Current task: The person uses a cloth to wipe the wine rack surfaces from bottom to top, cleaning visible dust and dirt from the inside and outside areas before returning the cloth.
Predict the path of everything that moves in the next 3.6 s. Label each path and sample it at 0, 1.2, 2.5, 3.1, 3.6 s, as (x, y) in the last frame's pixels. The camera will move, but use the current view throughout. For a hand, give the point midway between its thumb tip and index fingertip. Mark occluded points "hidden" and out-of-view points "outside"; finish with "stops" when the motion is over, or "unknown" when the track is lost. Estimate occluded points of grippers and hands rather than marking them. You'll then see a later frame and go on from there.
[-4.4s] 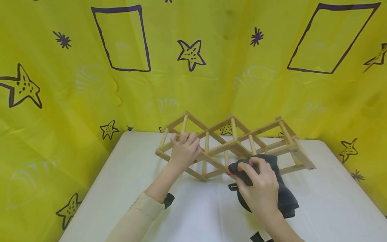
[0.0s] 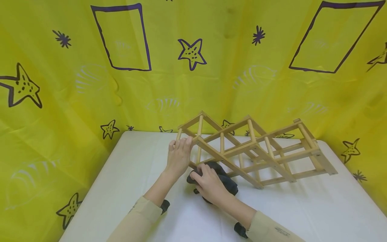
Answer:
dark gray cloth: (218, 179) (220, 179) (287, 211) (312, 218) (320, 220)
right hand: (198, 180) (197, 181) (257, 206) (286, 209) (295, 209)

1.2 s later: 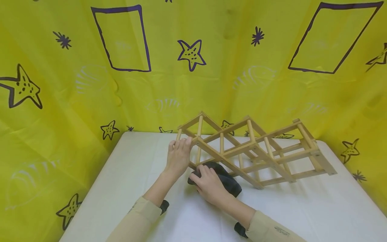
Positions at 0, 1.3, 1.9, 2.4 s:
dark gray cloth: (220, 179) (286, 211) (311, 218) (319, 220)
right hand: (197, 181) (257, 206) (286, 209) (295, 209)

